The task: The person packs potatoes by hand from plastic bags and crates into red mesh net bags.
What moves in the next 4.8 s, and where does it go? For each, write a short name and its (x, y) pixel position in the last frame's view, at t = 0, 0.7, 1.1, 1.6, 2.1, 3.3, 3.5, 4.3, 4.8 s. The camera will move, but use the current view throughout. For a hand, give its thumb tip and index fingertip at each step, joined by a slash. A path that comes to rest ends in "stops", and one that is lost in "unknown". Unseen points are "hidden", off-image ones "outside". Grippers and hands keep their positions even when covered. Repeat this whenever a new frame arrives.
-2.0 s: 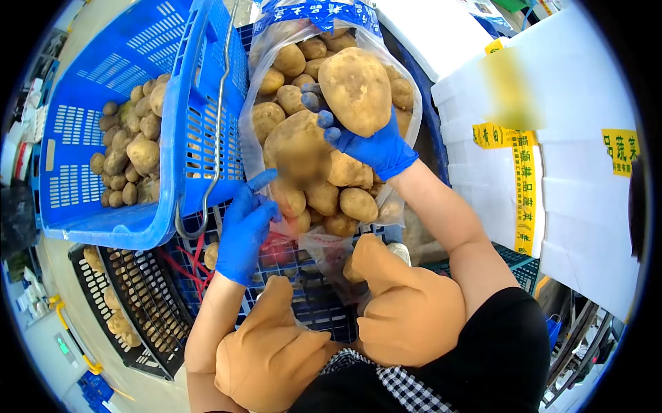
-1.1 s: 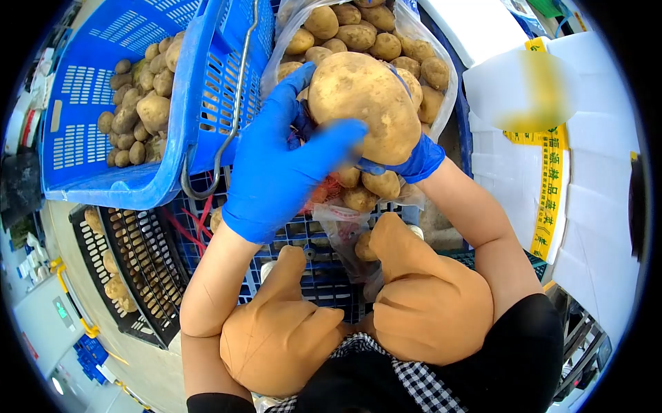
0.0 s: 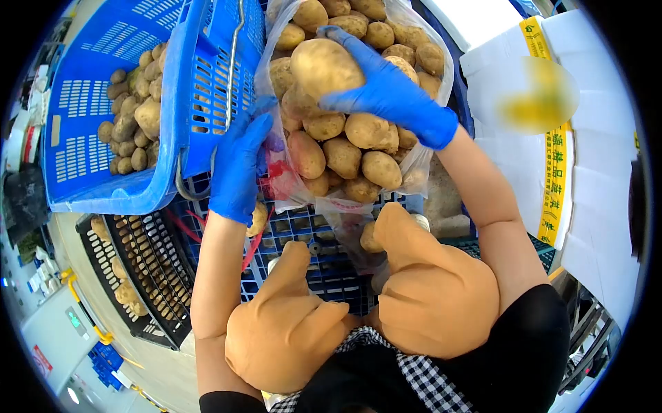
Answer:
large oval potato: (327, 69) (384, 50) (384, 50) (384, 50) (361, 51) (382, 66) stops
large pale potato: (401, 72) (401, 72) (401, 72) (401, 72) (401, 72) (322, 200) (315, 162) (221, 200) (243, 170)
red mesh net bag: (284, 165) (300, 145) (313, 108) (274, 140) (295, 171) (273, 167) (282, 163) (234, 238) (266, 190)
left hand: (267, 117)/(273, 101) (288, 114)/(266, 75) (282, 130)/(271, 100) (230, 117)/(242, 117) (268, 142)/(275, 146) (317, 170)/(326, 159) (300, 222)/(311, 187) (190, 260)/(184, 191) (223, 209)/(219, 153)
right hand: (322, 97)/(331, 38) (305, 144)/(297, 121) (354, 72)/(344, 76) (379, 102)/(369, 91) (354, 54)/(364, 48) (297, 184)/(275, 177) (299, 156)/(274, 151) (343, 85)/(320, 85) (371, 38)/(377, 24)

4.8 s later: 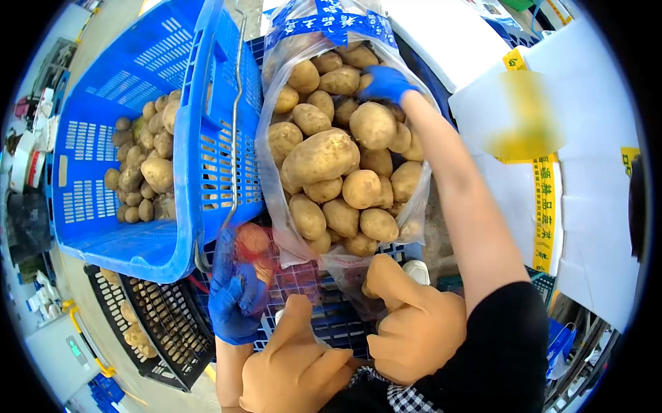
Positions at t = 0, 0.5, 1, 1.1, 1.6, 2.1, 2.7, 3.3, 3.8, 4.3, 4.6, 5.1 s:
large pale potato: (251, 241) (234, 249) (200, 288) (196, 292) (161, 339) (172, 327) (146, 375) (407, 294) (483, 335) hidden hidden hidden
round pale potato: (369, 84) (394, 117) (223, 344) (228, 327) (108, 349) (179, 296) (145, 366) (427, 341) (500, 357) hidden hidden hidden
red mesh net bag: (274, 263) (271, 275) (190, 303) (186, 309) (149, 330) (169, 318) (132, 353) (482, 366) (528, 352) hidden hidden hidden
red mesh net bag: hidden hidden hidden hidden hidden hidden hidden hidden hidden (216, 255) (216, 255) (207, 236)
left hand: (238, 283)/(229, 228) (259, 294)/(253, 238) (190, 317)/(177, 283) (184, 328)/(170, 295) (127, 333)/(118, 307) (128, 327)/(123, 300) (71, 355)/(71, 349) (258, 326)/(275, 321) (309, 297)/(317, 301) (205, 299)/(212, 303) (204, 294)/(194, 285) (206, 253)/(206, 248)
right hand: (362, 95)/(367, 79) (441, 93)/(360, 96) (233, 360)/(203, 324) (233, 345)/(207, 306) (104, 366)/(111, 332) (153, 303)/(155, 281) (139, 334)/(135, 312) unknown

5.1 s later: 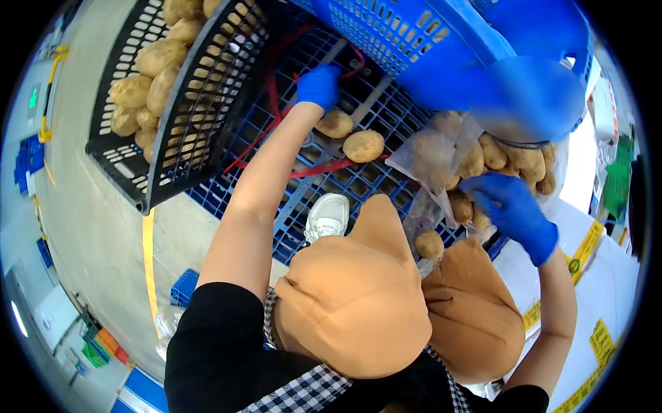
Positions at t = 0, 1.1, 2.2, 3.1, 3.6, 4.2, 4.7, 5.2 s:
red mesh net bag: (352, 68) (259, 42) (297, 92) (357, 81) (373, 110) (355, 76) (326, 113) (396, 134)
left hand: (332, 79)/(333, 75) (246, 86)/(265, 76) (251, 77)/(261, 73) (322, 51)/(320, 49) (347, 82)/(350, 80) (288, 50)/(294, 58) (288, 52)/(296, 58) (399, 127)/(397, 135)
right hand: (476, 196)/(469, 188) (390, 189)/(391, 179) (377, 106)/(364, 96) (365, 71)/(356, 75) (390, 81)/(384, 99) (409, 74)/(403, 72) (366, 116)/(365, 120) (466, 210)/(461, 197)

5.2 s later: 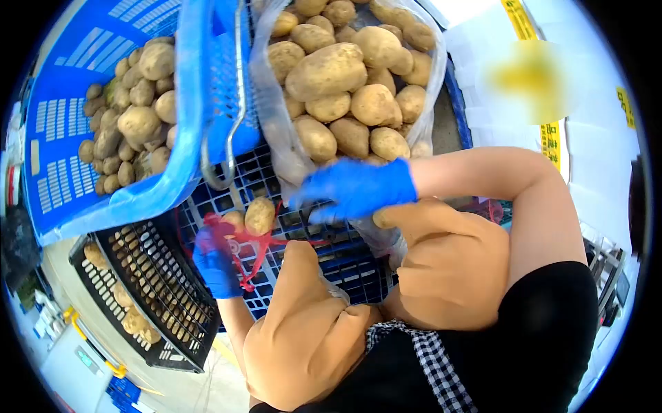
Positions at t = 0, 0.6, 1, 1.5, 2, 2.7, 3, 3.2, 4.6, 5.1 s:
large oblong potato: (416, 67) (416, 67) (416, 67) (416, 67) (401, 104) (420, 109) (403, 77) (376, 68) (195, 264) (197, 252)
red mesh net bag: (222, 232) (337, 181) (331, 193) (297, 232) (285, 222) (309, 178) (308, 172) (288, 195) (179, 284) (172, 280)
clear plastic sack of potatoes: (350, 83) (344, 71) (352, 80) (341, 114) (345, 118) stops
left hand: (215, 231)/(225, 230) (357, 190)/(352, 181) (340, 199)/(343, 192) (309, 243)/(310, 235) (299, 225)/(294, 213) (319, 126)/(326, 131) (314, 130)/(323, 139) (290, 158)/(300, 166) (161, 270)/(175, 247) (157, 259)/(168, 252)
right hand: (315, 217)/(305, 209) (431, 64)/(432, 61) (448, 67)/(438, 59) (443, 125)/(436, 117) (403, 149)/(383, 137) (459, 115)/(437, 57) (440, 55)/(400, 37) (413, 39)/(372, 39) (185, 291)/(148, 280) (175, 286)/(174, 252)

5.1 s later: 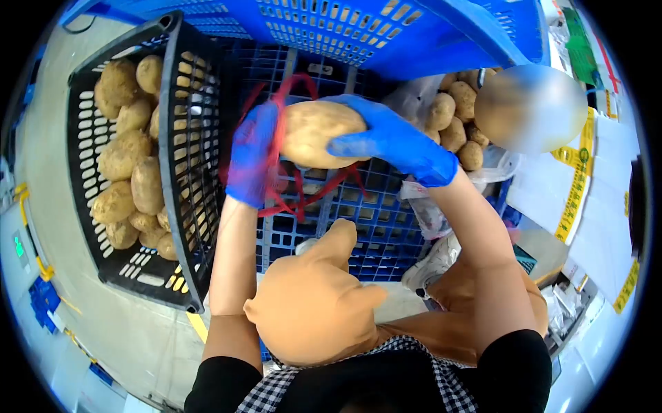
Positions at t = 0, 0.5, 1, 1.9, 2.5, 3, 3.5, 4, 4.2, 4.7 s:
large oblong potato: (321, 134) (399, 187) (346, 184) (354, 133) (383, 236) (315, 172) (329, 128) (334, 198) (319, 198) (325, 186)
red mesh net bag: (266, 150) (249, 123) (281, 135) (265, 131) (267, 127) (309, 127) (338, 144) (323, 197) (392, 256) (249, 197)
left hand: (272, 108)/(286, 110) (263, 71)/(230, 72) (295, 131)/(293, 130) (214, 137)/(220, 155) (265, 119)/(259, 130) (305, 143)/(285, 136) (352, 189)/(335, 156) (258, 267)/(275, 186) (409, 314)/(334, 238) (190, 236)/(205, 196)
right hand: (333, 148)/(320, 111) (467, 216)/(387, 138) (377, 193)/(346, 160) (384, 128)/(354, 118) (444, 233)/(340, 213) (325, 174)/(319, 120) (349, 126)/(340, 120) (381, 221)/(367, 187) (330, 211)/(317, 165) (315, 199)/(318, 149)

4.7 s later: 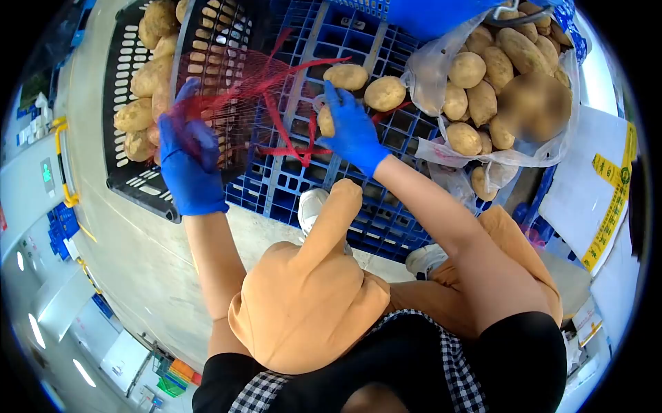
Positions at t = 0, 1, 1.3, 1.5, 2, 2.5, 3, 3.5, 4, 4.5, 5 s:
large oblong potato: (330, 121) (337, 90) (334, 78) (332, 71) (321, 68) (314, 68) (308, 70) (328, 68) (361, 64) (312, 112) (338, 80)
red mesh net bag: (233, 95) (272, 73) (280, 68) (279, 62) (271, 65) (272, 69) (272, 74) (260, 68) (253, 65) (259, 81) (339, 88)
left hand: (168, 116)/(195, 89) (270, 96)/(278, 85) (316, 103)/(308, 83) (335, 107)/(310, 66) (327, 108)/(300, 61) (327, 115)/(294, 60) (327, 119)/(293, 65) (264, 93)/(271, 72) (226, 77)/(245, 72) (259, 81)/(278, 72) (325, 150)/(332, 125)
right hand: (323, 138)/(330, 86) (341, 59)/(327, 63) (340, 52)/(339, 43) (340, 45)/(348, 32) (352, 22)/(342, 19) (352, 38)/(342, 16) (350, 40)/(343, 14) (361, 33)/(317, 38) (408, 22)/(317, 23) (309, 116)/(275, 93) (353, 55)/(330, 60)

